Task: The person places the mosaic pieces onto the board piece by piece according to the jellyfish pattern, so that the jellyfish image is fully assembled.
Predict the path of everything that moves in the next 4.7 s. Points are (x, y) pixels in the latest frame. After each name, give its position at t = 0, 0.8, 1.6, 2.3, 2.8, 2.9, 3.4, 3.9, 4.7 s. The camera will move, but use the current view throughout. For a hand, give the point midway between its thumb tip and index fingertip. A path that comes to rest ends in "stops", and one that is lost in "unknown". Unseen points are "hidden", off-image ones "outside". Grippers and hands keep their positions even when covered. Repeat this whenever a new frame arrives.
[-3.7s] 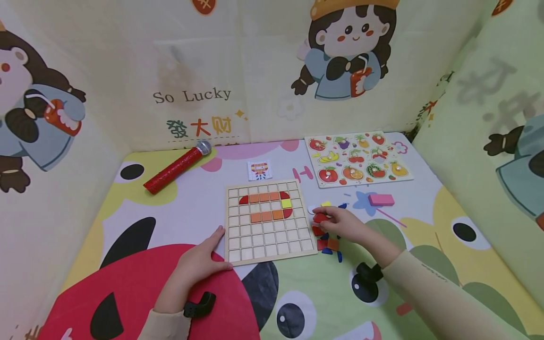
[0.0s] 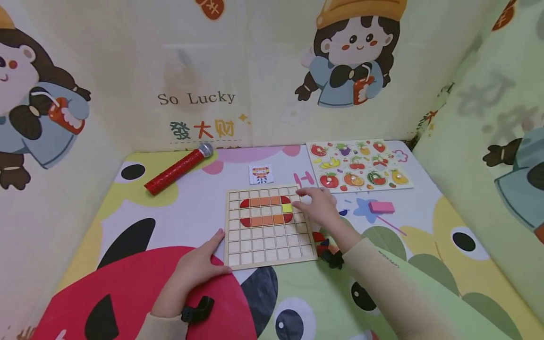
yellow square mosaic piece: hidden (326, 211) (326, 210) (308, 199) (266, 203) (260, 204) (245, 212) stops
right hand: (295, 199) (328, 215) (331, 213) (310, 202) (267, 205) (261, 206) (247, 214) (245, 215) (251, 210)

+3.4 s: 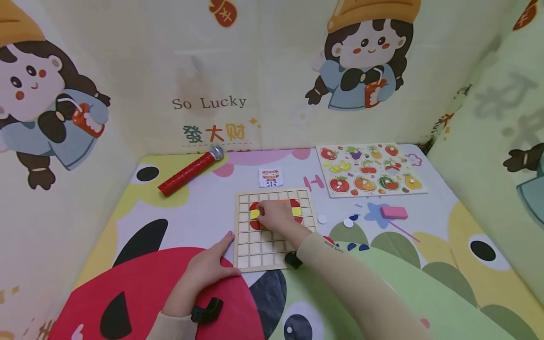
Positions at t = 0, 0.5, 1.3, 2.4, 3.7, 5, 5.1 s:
round white eye piece: (322, 218) (322, 218) (322, 218) (322, 218) (313, 210) (297, 206) (294, 206)
right hand: (257, 216) (255, 217) (260, 212) (321, 223) (310, 213) (294, 209) (292, 208)

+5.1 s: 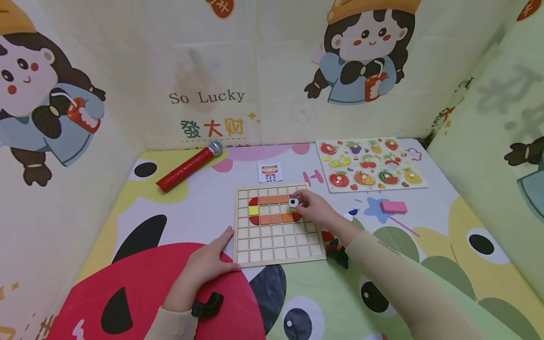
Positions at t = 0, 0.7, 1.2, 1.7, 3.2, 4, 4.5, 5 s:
round white eye piece: (347, 217) (347, 217) (347, 217) (347, 217) (347, 217) (347, 217) (345, 208) (337, 203)
right hand: (291, 204) (285, 204) (282, 208) (284, 208) (349, 203) (348, 220) (345, 212) (336, 205)

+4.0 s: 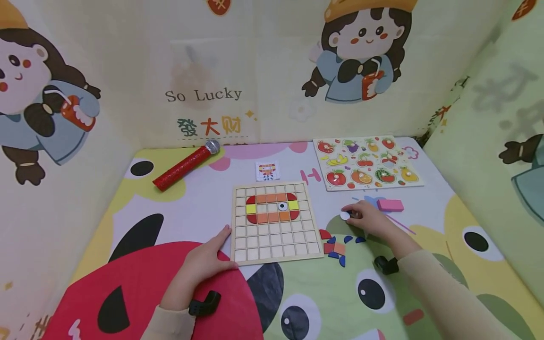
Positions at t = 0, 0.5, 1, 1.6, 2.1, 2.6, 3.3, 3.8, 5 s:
round white eye piece: (344, 215) (342, 206) (334, 201) (317, 201) (311, 196) (279, 199) (261, 204) stops
right hand: (345, 218) (342, 210) (333, 203) (316, 202) (307, 197) (277, 200) (256, 206) (259, 208) (260, 210)

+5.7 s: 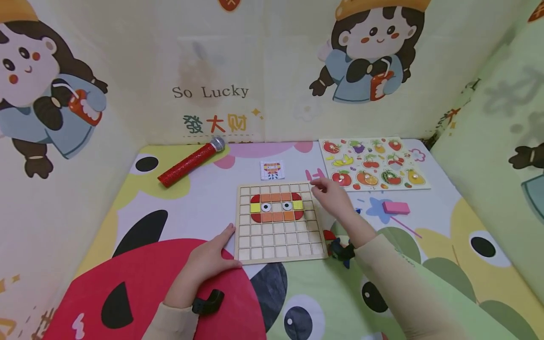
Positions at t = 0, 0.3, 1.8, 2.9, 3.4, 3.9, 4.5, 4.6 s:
orange square mosaic piece: (344, 250) (344, 250) (345, 249) (347, 243) (348, 246) (348, 241) (291, 226) (285, 226)
right hand: (311, 187) (351, 191) (346, 247) (348, 247) (350, 250) (348, 244) (293, 230) (287, 229)

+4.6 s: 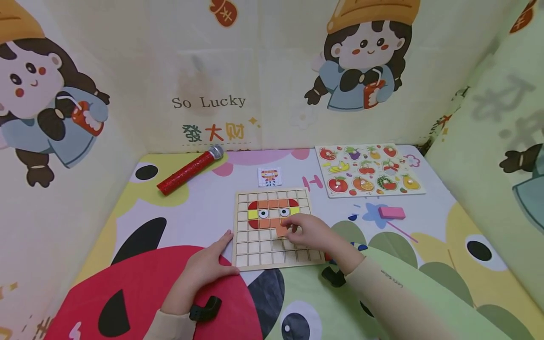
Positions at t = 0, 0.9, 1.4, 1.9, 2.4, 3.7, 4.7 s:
right hand: (283, 234) (278, 236) (276, 237) (277, 237) (304, 225) (333, 213) (338, 210)

